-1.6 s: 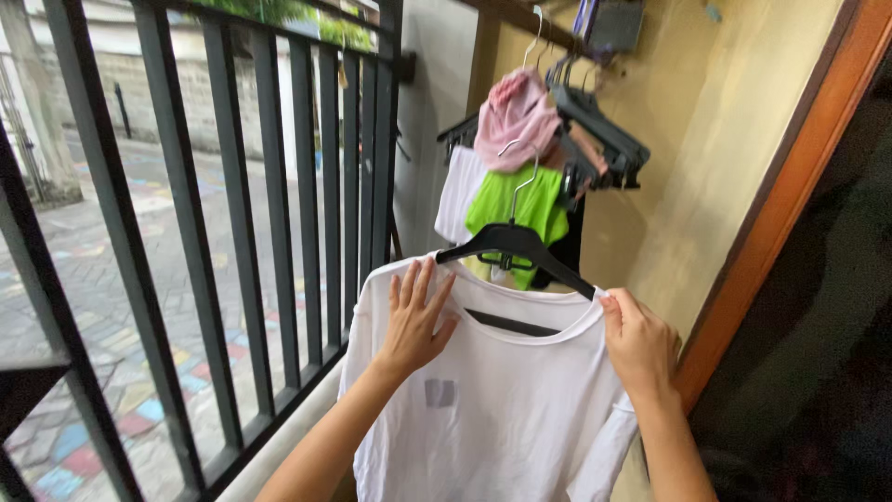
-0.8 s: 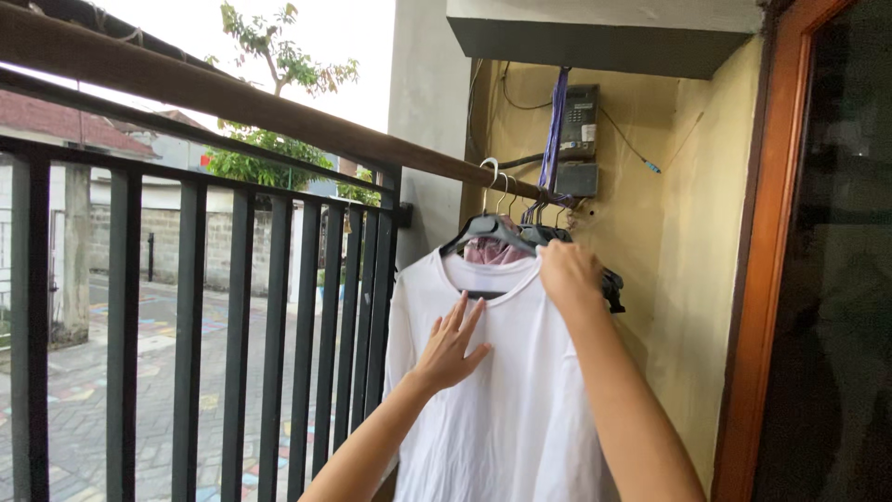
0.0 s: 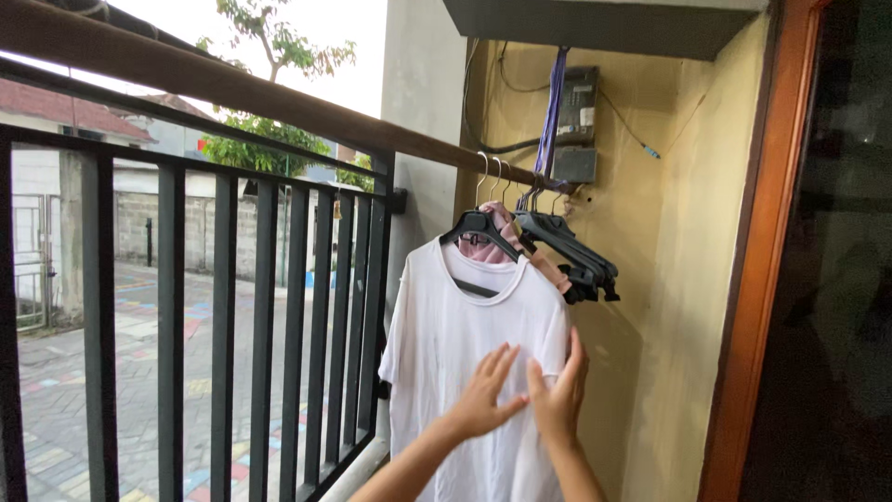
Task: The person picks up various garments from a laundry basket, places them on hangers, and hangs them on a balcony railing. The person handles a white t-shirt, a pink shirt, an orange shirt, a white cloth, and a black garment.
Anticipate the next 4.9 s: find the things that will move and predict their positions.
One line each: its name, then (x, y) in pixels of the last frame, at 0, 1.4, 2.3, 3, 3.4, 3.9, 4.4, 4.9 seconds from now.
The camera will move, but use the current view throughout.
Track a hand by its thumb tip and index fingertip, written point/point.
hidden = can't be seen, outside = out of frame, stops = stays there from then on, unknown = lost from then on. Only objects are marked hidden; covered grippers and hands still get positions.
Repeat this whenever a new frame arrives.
white t-shirt: (477, 383) (473, 449) (428, 471) (404, 472) (409, 465) (458, 447) stops
left hand: (525, 400)/(511, 347) outside outside outside outside outside outside outside
right hand: (534, 360)/(575, 332) outside outside outside outside outside outside outside

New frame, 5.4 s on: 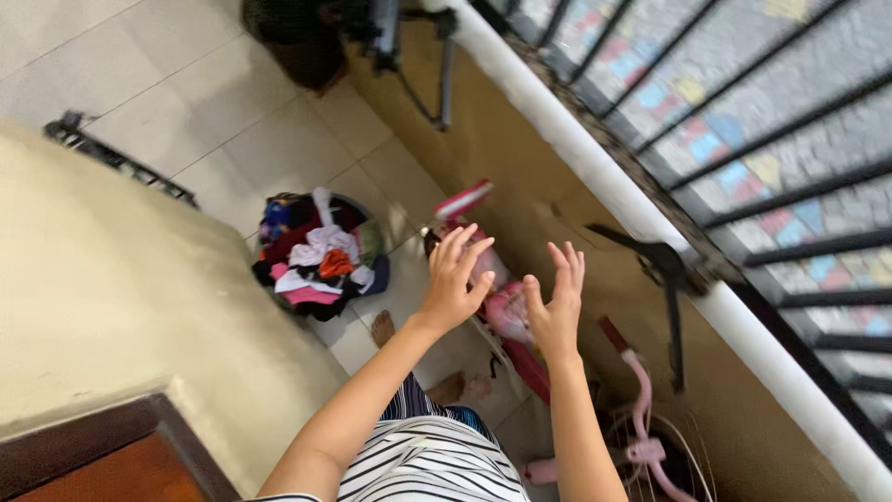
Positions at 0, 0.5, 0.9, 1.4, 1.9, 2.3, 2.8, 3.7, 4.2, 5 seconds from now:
small pink shirt: (304, 291) (304, 291) (304, 291) (304, 291) (304, 291) (311, 295) (295, 291) (247, 245) (245, 239) (240, 195)
left hand: (490, 275)/(489, 240) (289, 249)/(267, 226) (225, 281)/(199, 272) (271, 315)/(250, 311) (317, 314)/(300, 315) (326, 308)/(318, 311) (310, 303)/(312, 305) (257, 249)/(257, 253) (252, 237)/(225, 231) (196, 222)/(182, 208)
right hand: (527, 277)/(552, 246) (345, 245)/(345, 212) (310, 240)/(306, 218) (331, 255)/(322, 243) (326, 290)/(309, 277) (340, 294)/(328, 284) (341, 271)/(333, 267) (275, 254)/(272, 248) (256, 219)/(259, 216) (223, 119)/(228, 139)

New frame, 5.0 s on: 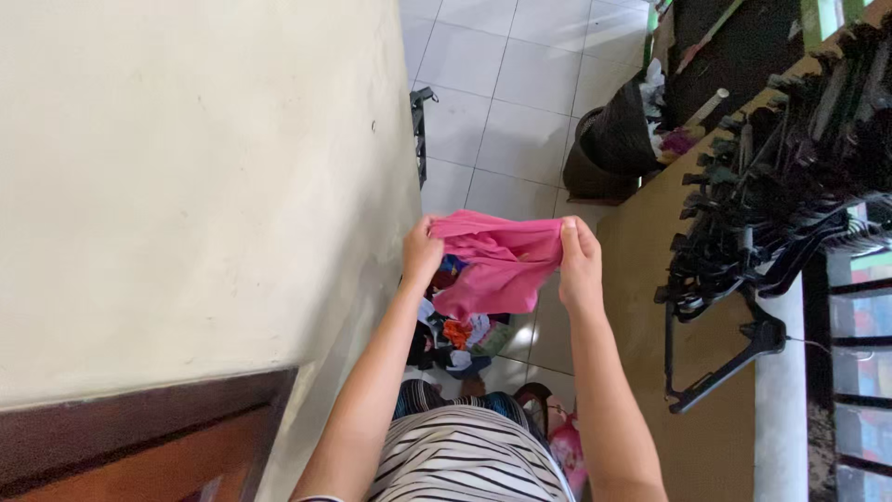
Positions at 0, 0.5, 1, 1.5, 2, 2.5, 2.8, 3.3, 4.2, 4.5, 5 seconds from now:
small pink shirt: (498, 259) (500, 260) (500, 260) (498, 255) (526, 285) (505, 282) (490, 268) (495, 222) (492, 256) (486, 268) (506, 268)
left hand: (443, 236)/(446, 215) (461, 255)/(454, 239) (464, 232)/(487, 230) (484, 237)/(501, 231) (503, 278)/(518, 268) (489, 255)/(500, 253) (445, 231)/(462, 234) (384, 182)/(427, 173) (434, 200)/(454, 198) (429, 187)/(451, 189) (458, 202)/(469, 222)
right hand: (570, 221)/(552, 235) (542, 210)/(529, 222) (547, 243)/(531, 243) (497, 256)/(490, 246) (484, 261)/(476, 252) (499, 278)/(486, 270) (519, 268)/(509, 265) (592, 242)/(590, 240) (540, 243)/(534, 241) (542, 266)/(535, 276) (574, 239)/(573, 259)

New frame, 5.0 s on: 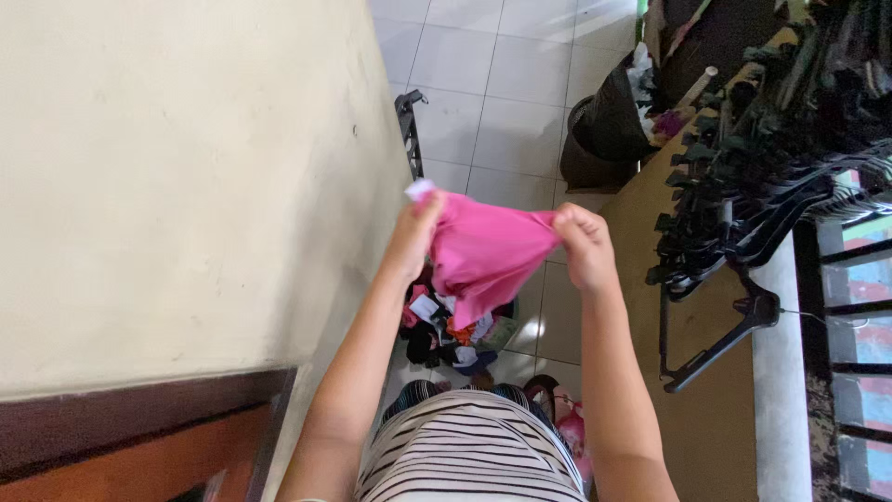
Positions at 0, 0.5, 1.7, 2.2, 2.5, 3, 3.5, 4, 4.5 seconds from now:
small pink shirt: (485, 251) (482, 268) (462, 249) (494, 243) (487, 226) (529, 228) (538, 233) (572, 254) (662, 222)
left hand: (439, 194)/(453, 213) (468, 217)/(477, 235) (483, 229)/(492, 192) (484, 241)/(495, 205) (465, 209)/(480, 197) (452, 229)/(442, 208) (471, 167)/(469, 166) (655, 129)/(646, 130) (728, 102)/(723, 106)
right hand: (553, 220)/(555, 240) (493, 238)/(489, 252) (493, 247)/(502, 236) (485, 234)/(476, 226) (531, 197)/(505, 201) (644, 183)/(641, 165) (627, 248)/(632, 241) outside (831, 139)/(841, 186)

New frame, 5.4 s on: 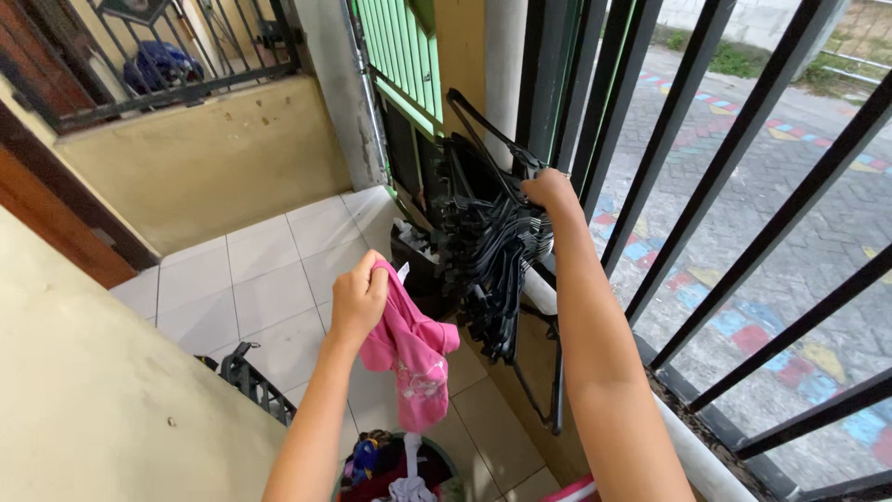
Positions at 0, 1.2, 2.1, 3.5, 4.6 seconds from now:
small pink shirt: (411, 349) (388, 340) (312, 384) (320, 409) (337, 406)
black plastic hanger: (505, 156) (475, 206) (391, 306) (293, 348) (259, 365)
left hand: (380, 265)/(384, 268) (355, 276)/(364, 287) (323, 297)/(318, 311) (233, 376)/(231, 374) (202, 381)/(197, 379)
right hand: (526, 187)/(538, 184) (540, 263)/(540, 251) (465, 302)/(466, 287) (394, 345)/(385, 339) (433, 325)/(428, 332)

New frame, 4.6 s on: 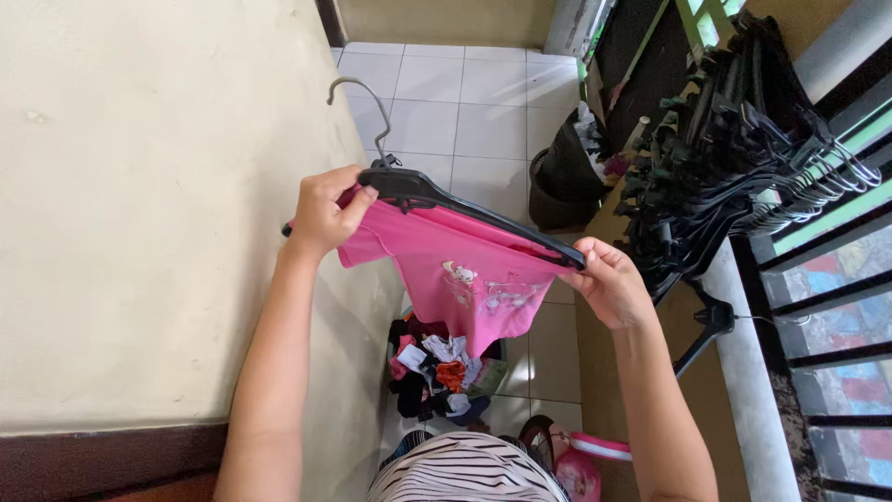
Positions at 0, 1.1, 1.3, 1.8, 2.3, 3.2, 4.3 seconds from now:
small pink shirt: (467, 272) (472, 278) (475, 293) (463, 290) (454, 285) (403, 289) (408, 317)
black plastic hanger: (418, 198) (473, 230) (482, 243) (465, 254) (450, 250) (405, 297) (405, 323)
left hand: (371, 186)/(367, 182) (445, 228)/(444, 216) (459, 243)/(456, 227) (443, 264)/(430, 248) (421, 262)/(412, 246) (394, 313)/(393, 301) (396, 341)/(395, 335)
right hand: (590, 250)/(578, 253) (556, 243)/(557, 237) (549, 247)/(550, 245) (532, 262)/(533, 259) (550, 251)/(548, 252) (481, 362)/(480, 359) (457, 373)/(458, 376)

